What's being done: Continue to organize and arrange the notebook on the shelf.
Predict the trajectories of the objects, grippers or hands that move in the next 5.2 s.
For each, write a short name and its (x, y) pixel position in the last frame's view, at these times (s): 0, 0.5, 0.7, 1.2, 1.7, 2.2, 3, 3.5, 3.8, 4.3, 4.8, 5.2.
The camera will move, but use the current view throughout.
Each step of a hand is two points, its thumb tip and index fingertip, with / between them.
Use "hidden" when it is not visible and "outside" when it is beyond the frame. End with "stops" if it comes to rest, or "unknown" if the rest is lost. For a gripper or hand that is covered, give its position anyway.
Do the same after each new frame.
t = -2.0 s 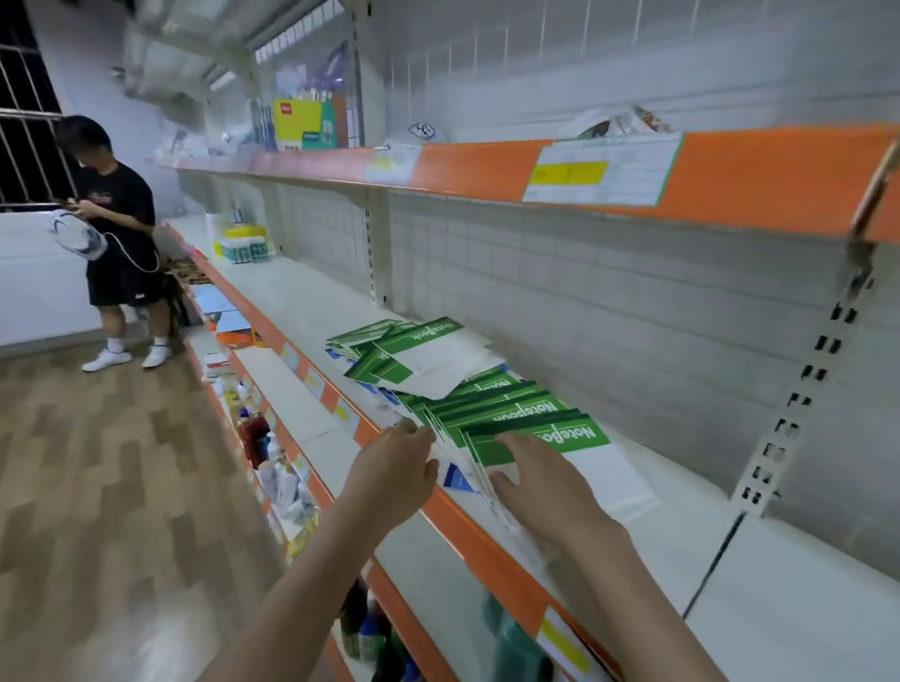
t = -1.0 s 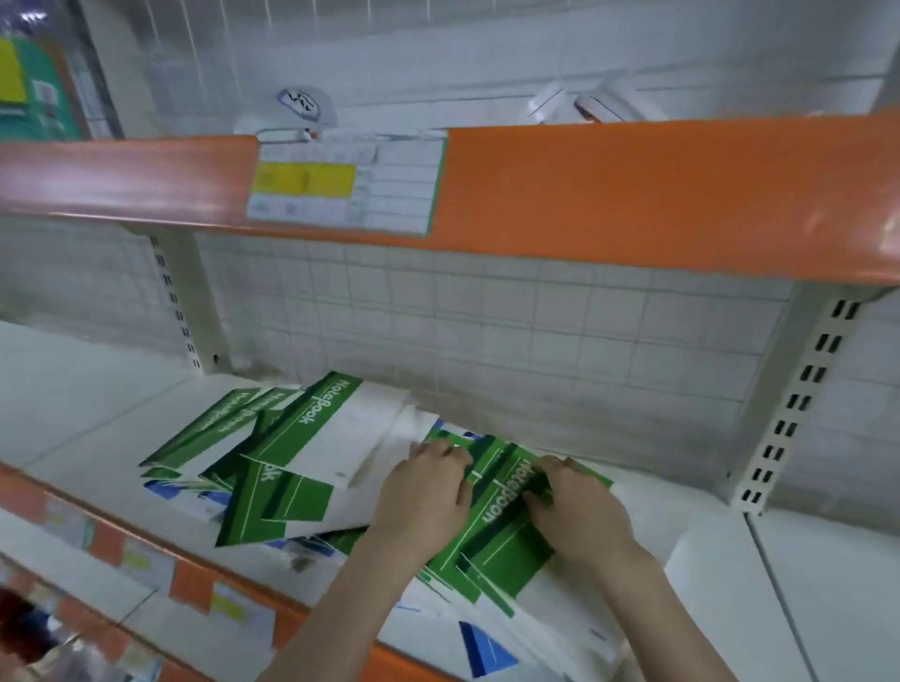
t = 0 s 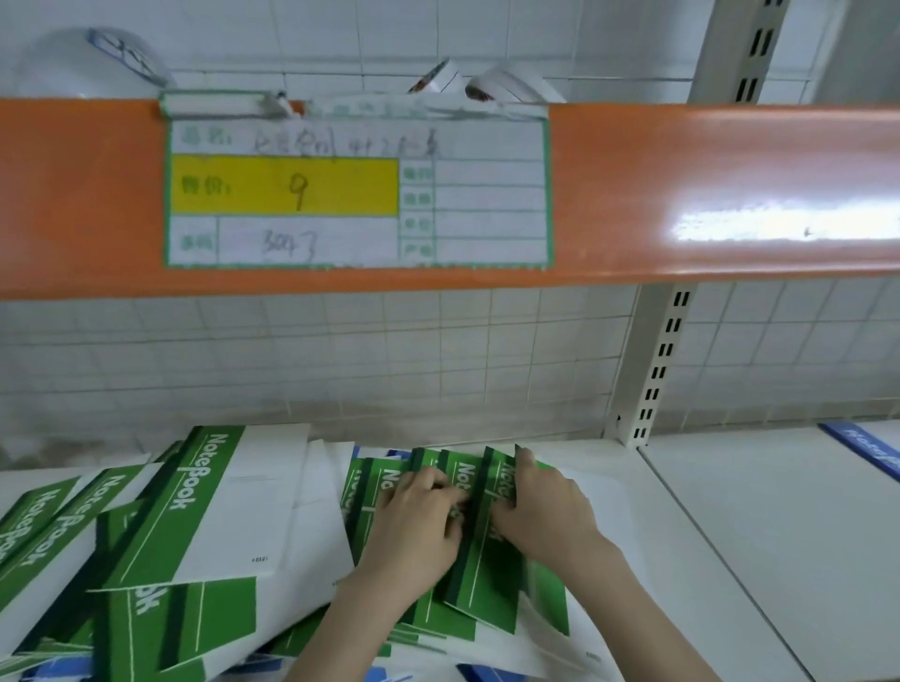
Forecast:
bunch of green and white notebooks: (541, 546) (536, 540) (534, 543) (515, 544) (514, 545) (514, 546) (481, 520) (444, 459) (440, 453) (476, 481) (722, 528) outside
left hand: (462, 503)/(475, 471) (435, 503)/(478, 481) (434, 504)/(477, 475) (408, 493)/(439, 462) (427, 487)/(460, 464) (425, 492)/(433, 484) (438, 476)/(420, 444) (435, 422)/(406, 407) (435, 468)/(420, 459) (457, 437)/(452, 459) (661, 477)/(688, 501) outside
right hand: (507, 492)/(518, 457) (473, 502)/(473, 492) (485, 501)/(479, 482) (455, 487)/(461, 495) (438, 498)/(450, 452) (460, 482)/(461, 456) (505, 459)/(512, 422) (482, 425)/(483, 404) (481, 460)/(478, 432) (532, 469)/(549, 506) (813, 526)/(804, 549) outside

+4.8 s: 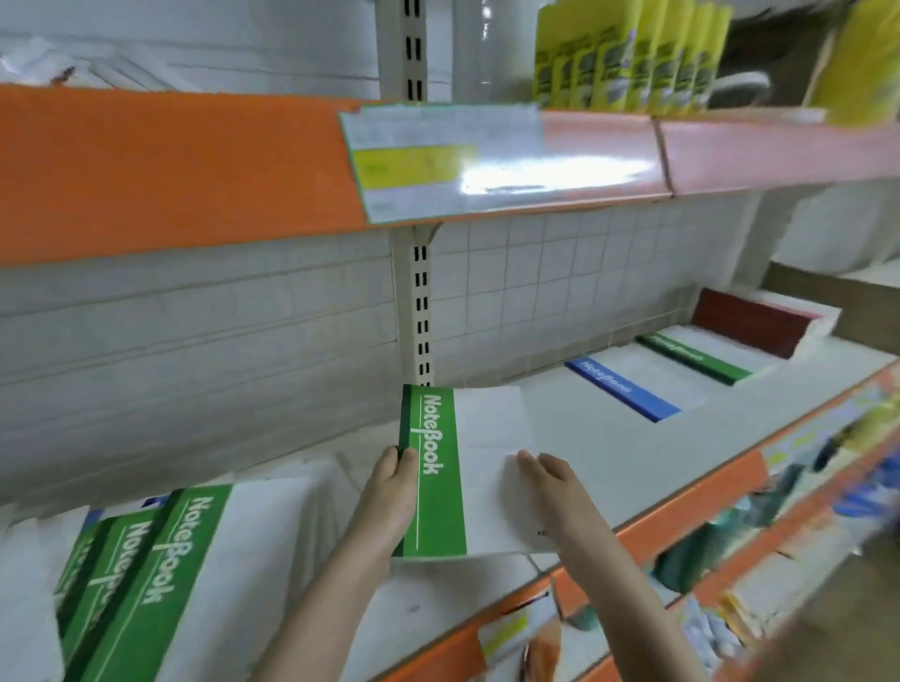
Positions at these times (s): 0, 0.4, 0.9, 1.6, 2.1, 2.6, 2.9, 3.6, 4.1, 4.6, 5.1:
bunch of green and white notebooks: (470, 471) (664, 463) (799, 474) (818, 389) (781, 368) (750, 347) (735, 345) (714, 350) (717, 350) (734, 341) (738, 341)
left hand: (409, 444)/(430, 458) (603, 435)/(624, 451) (735, 438)/(747, 451) (772, 363)/(770, 369) (742, 351)/(712, 353) (715, 341)/(729, 351) (711, 351)/(717, 358) (685, 357)/(683, 361) (684, 356)/(680, 359) (755, 371)/(705, 351) (757, 375)/(724, 352)
right hand: (525, 448)/(522, 469) (715, 458)/(727, 481) (856, 475)/(864, 498) (866, 380)/(867, 396) (817, 355)/(831, 366) (762, 332)/(771, 342) (743, 330)/(754, 339) (728, 335)/(725, 340) (736, 340)/(723, 337) (765, 375)/(728, 316) (763, 373)/(727, 318)

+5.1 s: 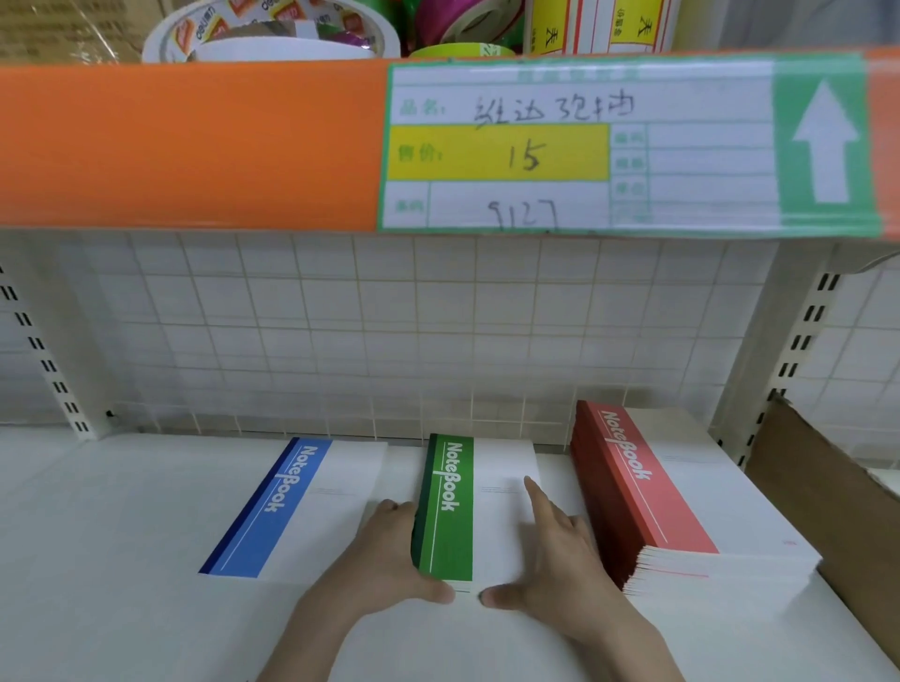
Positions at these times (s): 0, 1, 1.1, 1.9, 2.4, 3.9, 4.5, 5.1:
left hand: (459, 590)/(447, 519) (214, 518)/(225, 493) (149, 533)/(160, 502) outside outside outside outside outside
right hand: (473, 593)/(529, 464) (301, 506)/(297, 466) (234, 519)/(232, 477) outside outside outside outside outside

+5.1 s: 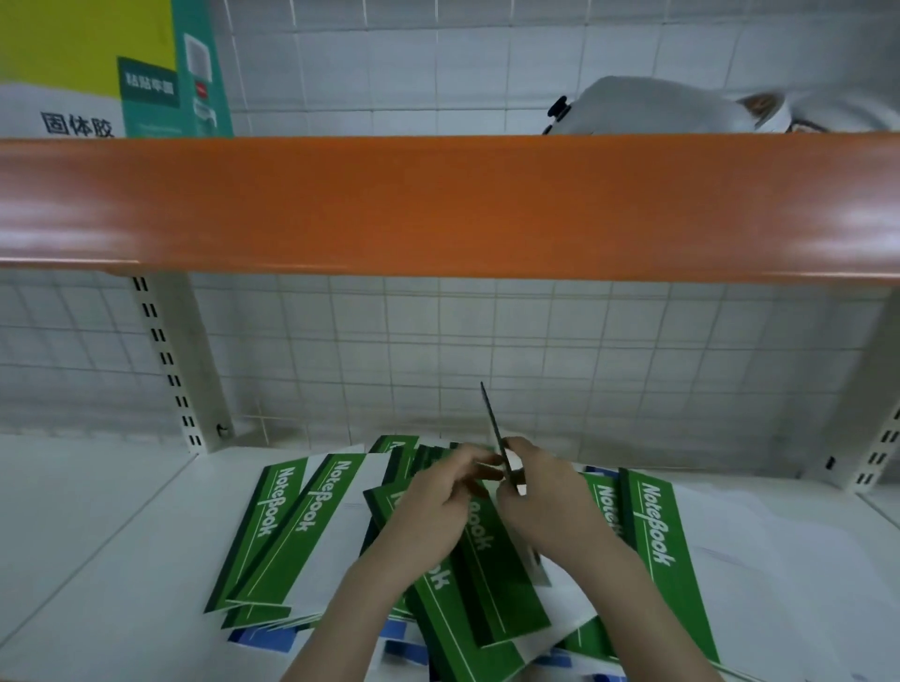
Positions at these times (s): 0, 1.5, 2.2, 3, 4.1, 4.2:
bunch of green and white notebooks: (506, 485) (460, 532) (497, 530) (541, 540) (534, 542) (531, 527)
left hand: (468, 481)/(506, 462) (414, 449)/(387, 424) (490, 480)/(468, 474) (515, 520)/(484, 468) (505, 530)/(503, 498) (499, 521)/(491, 478)
right hand: (495, 473)/(488, 439) (403, 503)/(415, 452) (487, 473)/(473, 454) (651, 508)/(653, 491) (556, 503)/(535, 478) (572, 485)/(586, 443)

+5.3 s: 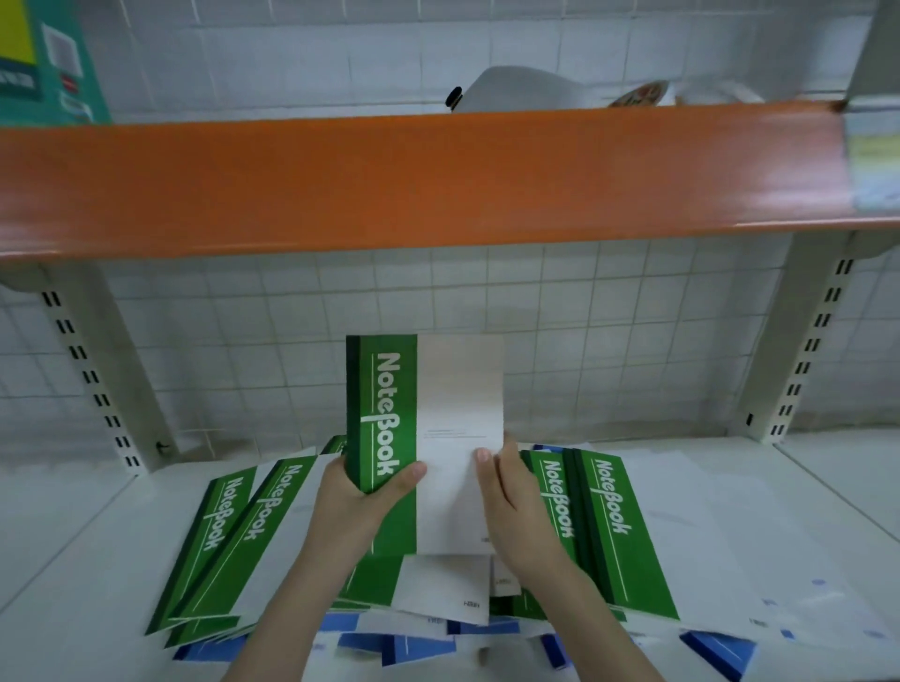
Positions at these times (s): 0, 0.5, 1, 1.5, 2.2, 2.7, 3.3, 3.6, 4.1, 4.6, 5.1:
bunch of green and white notebooks: (426, 444) (608, 469) outside outside outside outside outside outside outside outside outside
left hand: (427, 466)/(407, 448) (603, 448)/(585, 462) outside outside outside outside outside outside outside outside outside
right hand: (478, 442)/(483, 446) (666, 448)/(672, 479) outside outside outside outside outside outside outside outside outside

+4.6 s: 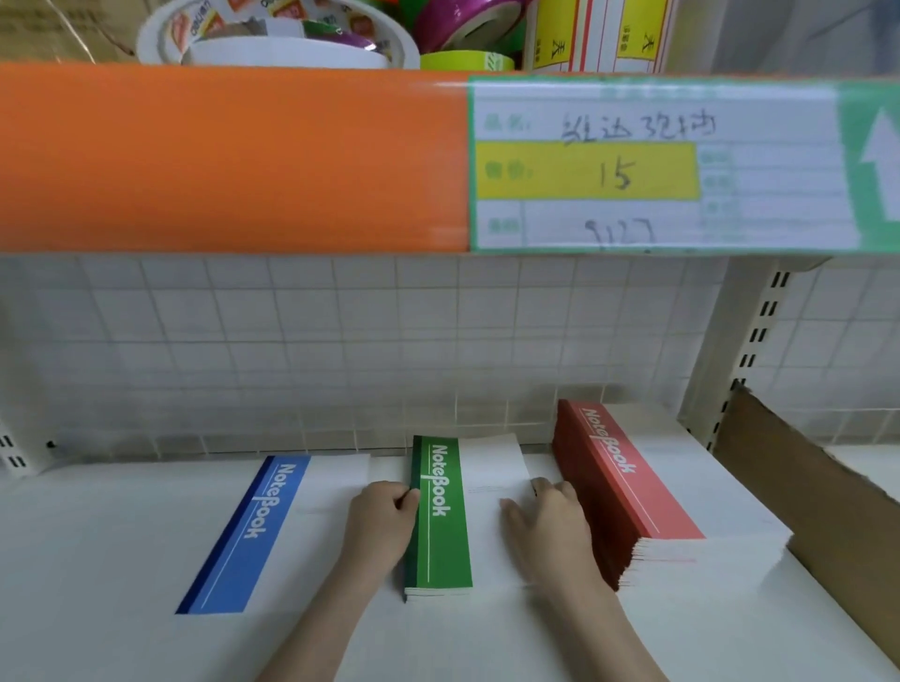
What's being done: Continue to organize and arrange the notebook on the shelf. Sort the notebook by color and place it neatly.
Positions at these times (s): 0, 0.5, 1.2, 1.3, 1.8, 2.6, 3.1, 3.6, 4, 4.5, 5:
left hand: (413, 484)/(407, 520) (405, 480)/(408, 522) (411, 493)/(409, 535) (411, 492)/(409, 536) (410, 492)/(413, 533) (355, 479)/(358, 464) outside/(16, 532) outside outside outside outside
right hand: (509, 490)/(528, 488) (525, 487)/(525, 496) (519, 505)/(520, 468) (517, 501)/(525, 463) (505, 502)/(518, 461) (446, 483)/(452, 450) (112, 540)/(126, 495) outside outside outside outside

